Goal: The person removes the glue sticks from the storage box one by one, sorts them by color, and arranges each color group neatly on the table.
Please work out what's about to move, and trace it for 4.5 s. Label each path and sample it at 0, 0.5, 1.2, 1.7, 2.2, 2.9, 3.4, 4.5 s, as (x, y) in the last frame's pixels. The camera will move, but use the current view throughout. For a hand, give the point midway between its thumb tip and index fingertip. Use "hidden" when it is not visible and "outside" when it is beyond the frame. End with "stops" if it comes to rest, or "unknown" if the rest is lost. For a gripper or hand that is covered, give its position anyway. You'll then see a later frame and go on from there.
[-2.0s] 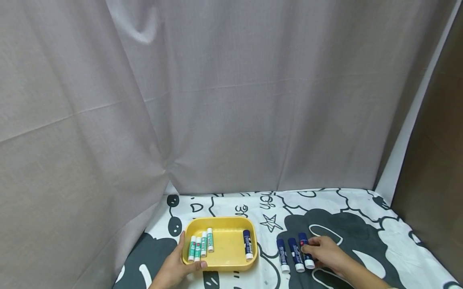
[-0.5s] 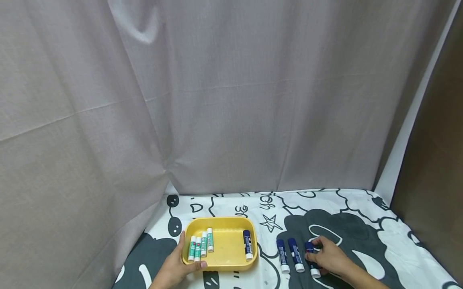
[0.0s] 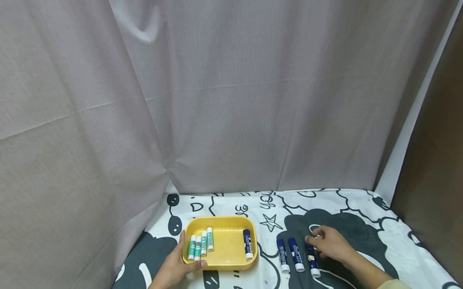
blue glue stick: (247, 243) (247, 243) (247, 243) (247, 243) (247, 243) (247, 243) (247, 243) (236, 240)
right hand: (316, 236) (303, 229) (276, 224) (258, 226) (250, 229) (244, 229) (243, 237) (242, 237)

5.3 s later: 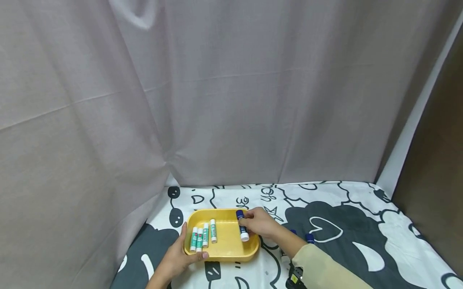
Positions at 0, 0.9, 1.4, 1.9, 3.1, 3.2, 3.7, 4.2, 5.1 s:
blue glue stick: (242, 226) (261, 221) (270, 224) (281, 224) (305, 231) (308, 233) (322, 242) (328, 248) (328, 250)
right hand: (247, 220) (263, 215) (272, 217) (283, 219) (308, 223) (311, 225) (324, 236) (328, 244) (329, 233)

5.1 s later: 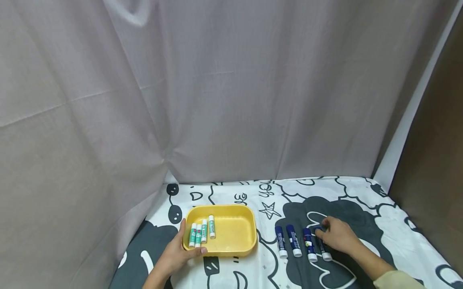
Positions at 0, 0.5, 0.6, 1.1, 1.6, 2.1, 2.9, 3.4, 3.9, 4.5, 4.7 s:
right hand: (326, 227) (314, 214) (309, 213) (286, 210) (268, 208) (252, 211) (236, 215) (228, 218) (225, 218) (220, 219) (219, 220)

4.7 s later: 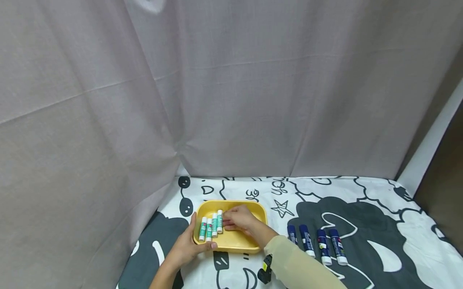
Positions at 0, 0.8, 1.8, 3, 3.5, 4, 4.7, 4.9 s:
green and white glue stick: (220, 222) (220, 223) (230, 221) (256, 226) (265, 230) (275, 240) (296, 264) (301, 271)
right hand: (230, 215) (225, 219) (235, 216) (261, 221) (269, 224) (280, 232) (300, 256) (304, 264)

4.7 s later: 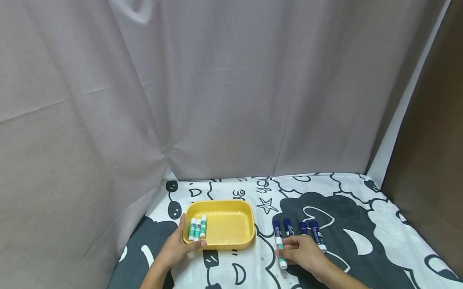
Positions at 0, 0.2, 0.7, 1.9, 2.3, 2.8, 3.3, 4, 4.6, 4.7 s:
green and white glue stick: (281, 254) (285, 260) (285, 266) stops
right hand: (284, 246) (288, 254) (288, 261) (286, 231) (271, 217) (257, 210) (246, 209) (234, 209) (226, 213) (225, 213)

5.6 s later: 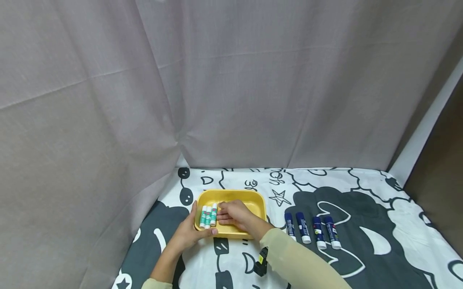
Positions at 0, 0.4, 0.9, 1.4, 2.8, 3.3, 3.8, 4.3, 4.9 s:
green and white glue stick: (213, 214) (212, 216) (214, 215) (221, 214) (247, 211) (261, 215) (277, 221) (295, 231) (307, 251)
right hand: (226, 206) (218, 210) (221, 213) (228, 211) (254, 207) (267, 210) (284, 216) (302, 225) (314, 245)

